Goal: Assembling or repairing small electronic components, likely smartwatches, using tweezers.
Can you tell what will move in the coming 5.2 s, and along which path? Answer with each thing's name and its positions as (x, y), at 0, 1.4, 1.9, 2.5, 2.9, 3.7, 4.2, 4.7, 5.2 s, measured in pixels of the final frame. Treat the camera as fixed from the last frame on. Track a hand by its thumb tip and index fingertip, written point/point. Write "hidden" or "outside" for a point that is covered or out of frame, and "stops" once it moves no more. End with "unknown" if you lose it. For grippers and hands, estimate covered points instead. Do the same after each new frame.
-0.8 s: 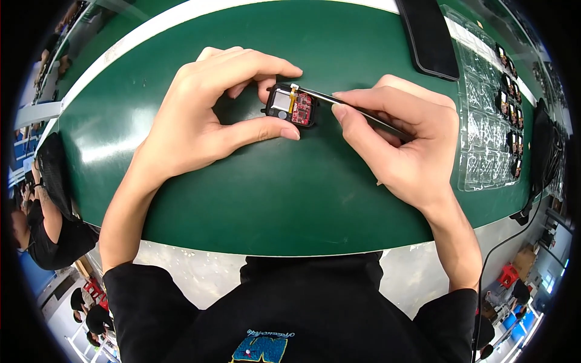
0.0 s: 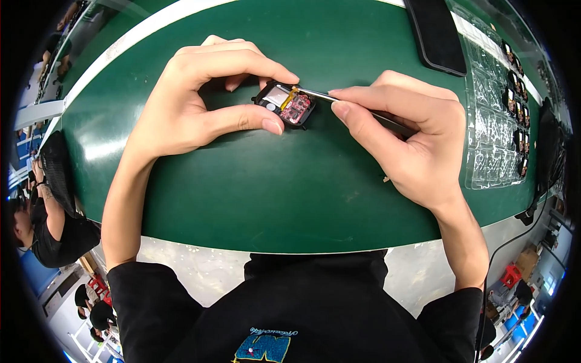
open black smartwatch case with red circuit board: (286, 103) (287, 109) (287, 104) (361, 123) (513, 165) (517, 168) stops
open black smartwatch case with red circuit board: hidden hidden hidden hidden hidden (43, 96) (68, 74) (128, 43) (266, 114)
metal tweezers: (354, 108) (354, 118) (346, 91) (371, 99) (517, 178) (381, 135) (396, 137) (402, 129) (397, 127)
left hand: (270, 146)/(284, 80) (273, 143)/(289, 88) (277, 141)/(295, 79) (255, 133)/(284, 78) (258, 129)/(280, 87) (162, 25)/(159, 17) (81, 65)/(69, 74) (212, 75)/(210, 24) (268, 141)/(275, 73)
right hand: (346, 111)/(337, 94) (343, 113)/(333, 99) (333, 106)/(329, 81) (351, 145)/(374, 100) (503, 164)/(514, 163) (375, 145)/(385, 121) (383, 137)/(394, 119) (383, 133)/(394, 117) (380, 136)/(388, 118)

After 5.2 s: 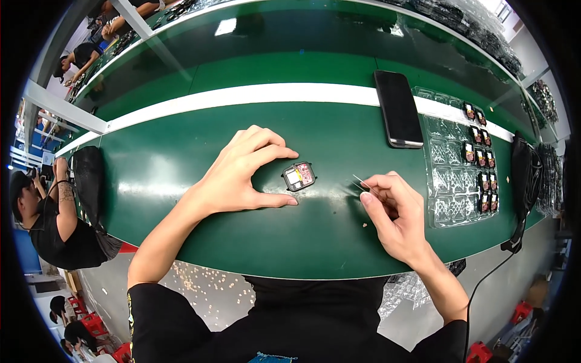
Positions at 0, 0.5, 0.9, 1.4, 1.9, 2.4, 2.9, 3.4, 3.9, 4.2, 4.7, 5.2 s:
metal tweezers: (370, 190) (334, 166) (336, 183) (332, 183) (330, 182) (331, 181) (334, 183) (336, 183) (328, 184) (324, 183) (335, 183) (328, 183)
right hand: (360, 197)/(364, 184) (330, 171)/(328, 166) (331, 182)/(331, 180) (326, 182)/(326, 179) (325, 180)/(323, 177) (326, 179)/(325, 178) (326, 181)/(326, 175) (327, 181)/(327, 173) (325, 184)/(324, 177) (320, 183)/(319, 177) (328, 183)/(326, 174) (324, 183)/(319, 173)

